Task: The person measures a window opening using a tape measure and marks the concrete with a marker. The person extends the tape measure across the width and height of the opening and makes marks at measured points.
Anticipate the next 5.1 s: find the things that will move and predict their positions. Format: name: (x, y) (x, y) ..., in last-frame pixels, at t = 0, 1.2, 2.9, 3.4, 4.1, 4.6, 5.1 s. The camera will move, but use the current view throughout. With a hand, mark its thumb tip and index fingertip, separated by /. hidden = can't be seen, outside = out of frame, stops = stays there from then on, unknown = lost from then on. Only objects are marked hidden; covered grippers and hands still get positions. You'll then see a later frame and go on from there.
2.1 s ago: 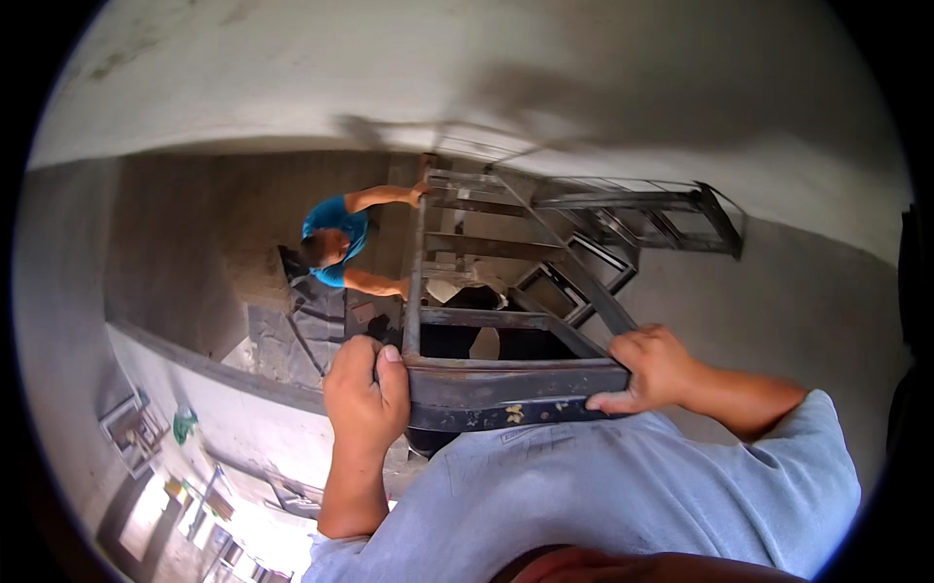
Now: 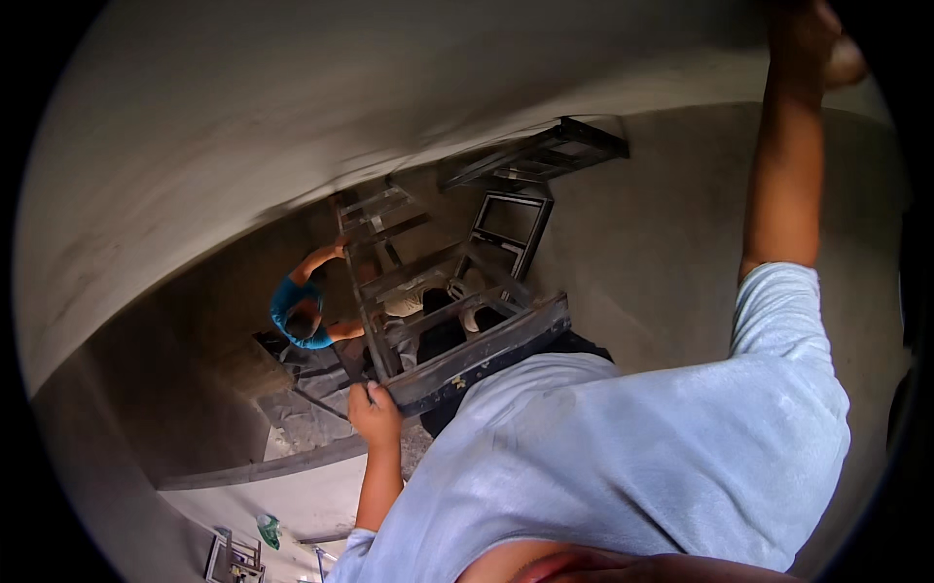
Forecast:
black tape measure with wrist strap: hidden hidden (548, 128) (543, 143) (528, 185) (520, 312) (531, 299)
left hand: (373, 385)/(373, 392) (375, 396)/(379, 403) (317, 441)/(327, 455) (324, 429)/(336, 443) (332, 410)/(342, 420) (367, 387)/(365, 402) (390, 381)/(381, 393)

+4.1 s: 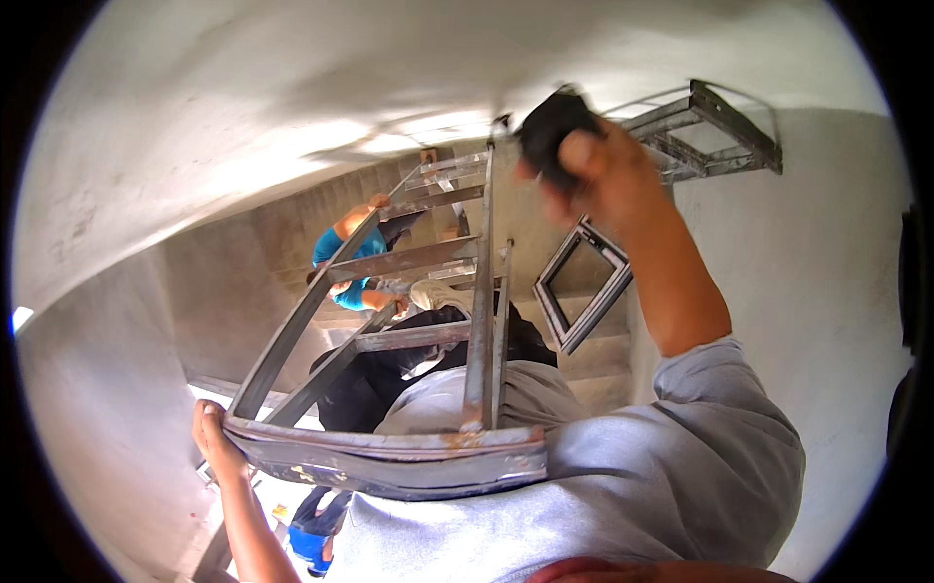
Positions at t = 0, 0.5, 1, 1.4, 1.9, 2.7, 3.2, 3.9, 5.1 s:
black tape measure with wrist strap: (556, 134) (414, 427) (471, 404) (477, 358) hidden hidden hidden hidden hidden
left hand: (208, 406)/(219, 421) (230, 403)/(239, 416) (259, 409)/(255, 416) (266, 398)/(265, 397) (268, 372)/(270, 374) (280, 367)/(284, 361) unknown
right hand: (572, 145)/(529, 138) (387, 468)/(428, 402) (447, 426)/(490, 386) (443, 377)/(490, 339) unknown

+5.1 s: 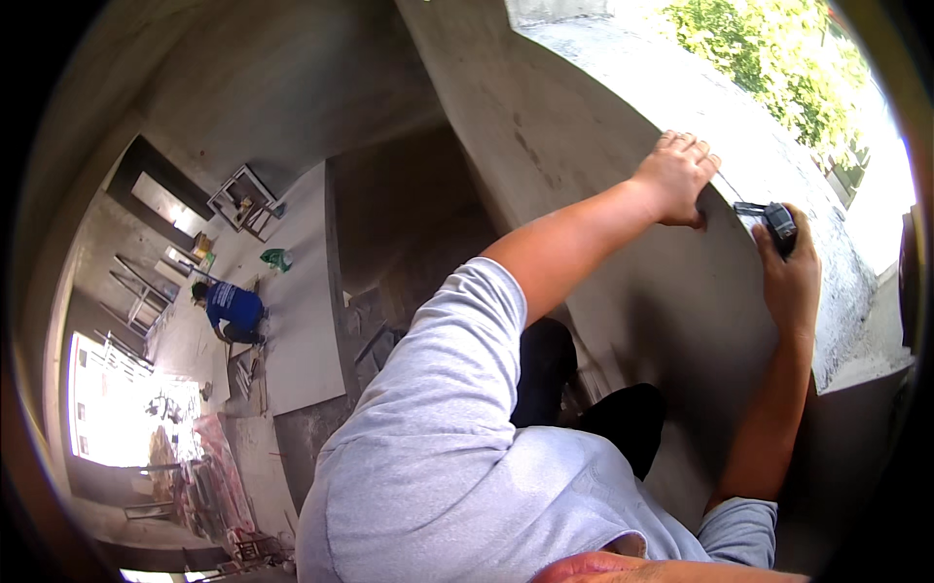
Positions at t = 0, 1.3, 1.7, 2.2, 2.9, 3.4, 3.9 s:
black tape measure with wrist strap: (779, 226) (776, 231) (775, 236) (773, 232) (760, 225) (755, 224) (764, 226)
right hand: (763, 225)/(779, 209) (760, 229)/(785, 214) (758, 233)/(786, 223) (753, 229)/(782, 222) (744, 230)/(772, 218) (742, 235)/(767, 215) (749, 229)/(779, 217)

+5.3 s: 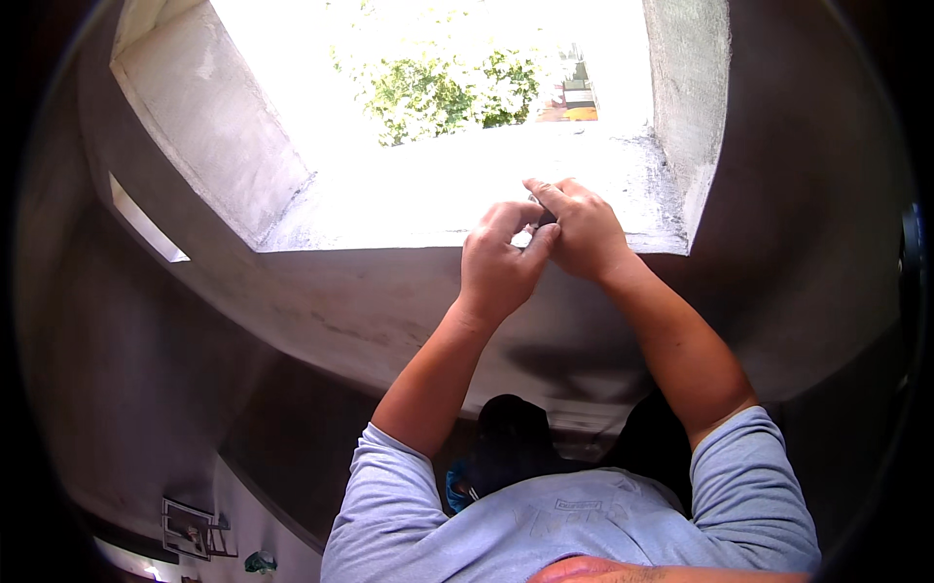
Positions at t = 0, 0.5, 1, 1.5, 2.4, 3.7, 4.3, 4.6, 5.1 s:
black tape measure with wrist strap: (543, 220) (539, 229) (551, 210) (584, 183) (585, 183) (607, 203) (647, 200) (631, 220) (601, 239)
left hand: (551, 229)/(535, 210) (532, 224)/(517, 226) (381, 190)/(352, 187) (358, 168)/(360, 155) (476, 188)/(445, 181) (504, 511)/(504, 517) (508, 521)/(507, 528) (510, 526)/(508, 537) (492, 451)/(488, 458)
right hand: (541, 220)/(525, 185) (533, 232)/(522, 187) (537, 212)/(538, 199) (571, 172)/(565, 178) (575, 170)/(569, 177) (594, 163)/(591, 162) (647, 162)/(624, 168) (638, 176)/(611, 184) (609, 201)/(596, 203)

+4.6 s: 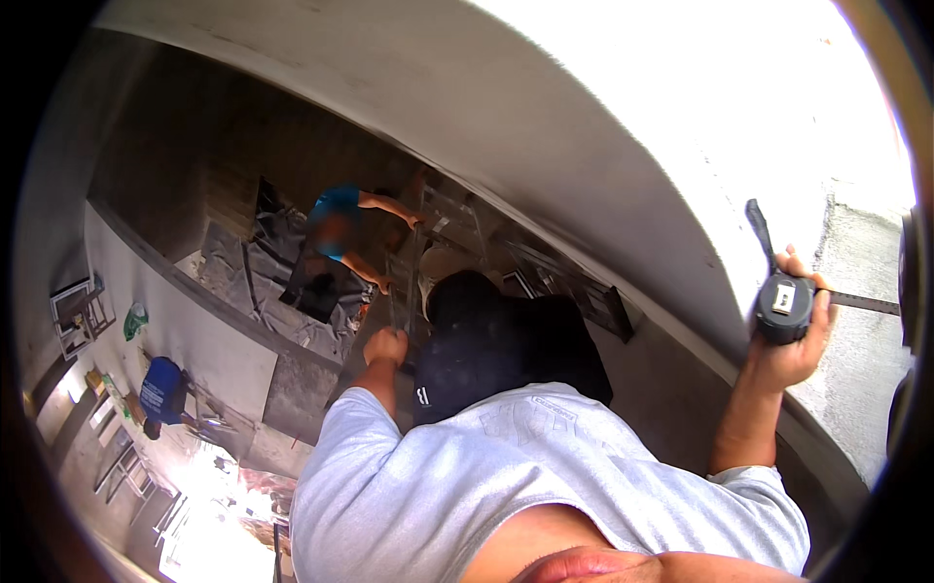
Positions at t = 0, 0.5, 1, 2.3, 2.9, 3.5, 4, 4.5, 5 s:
black tape measure with wrist strap: (784, 306) (762, 293) (758, 302) outside outside outside outside outside outside
left hand: (400, 330)/(393, 336) (433, 297)/(422, 299) (791, 322)/(773, 223) outside outside outside outside outside outside
right hand: (822, 303)/(813, 272) (797, 277)/(790, 253) (775, 259)/(762, 253) (801, 89)/(795, 93) (778, 63)/(768, 92) (772, 72)/(769, 96) (774, 76)/(775, 95) stops

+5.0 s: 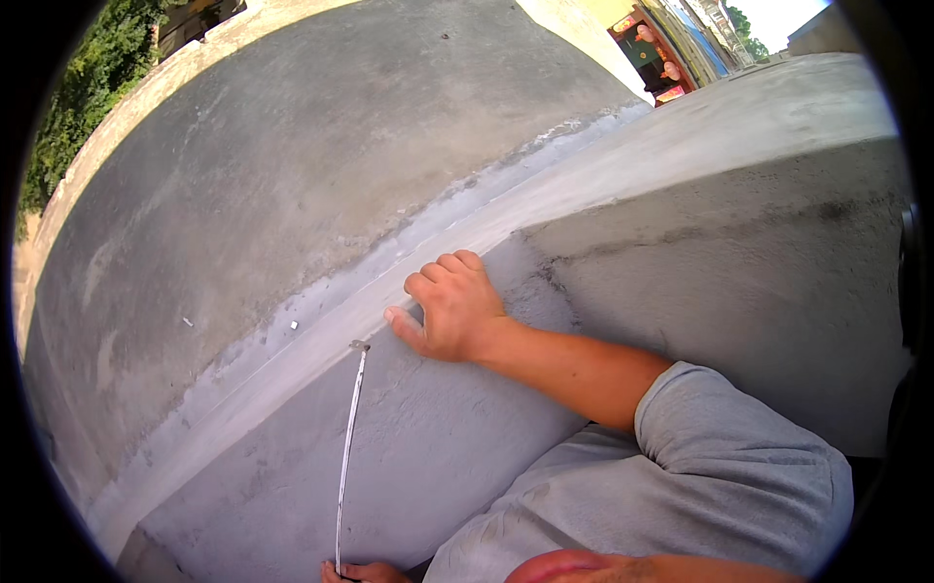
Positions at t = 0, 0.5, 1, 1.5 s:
left hand: (336, 568)/(331, 564) (346, 560)/(336, 557) (343, 551)/(333, 550) (337, 549)/(328, 548)
right hand: (399, 312)/(422, 295) (405, 296)/(426, 286) (406, 273)/(425, 262) (406, 248)/(429, 233)

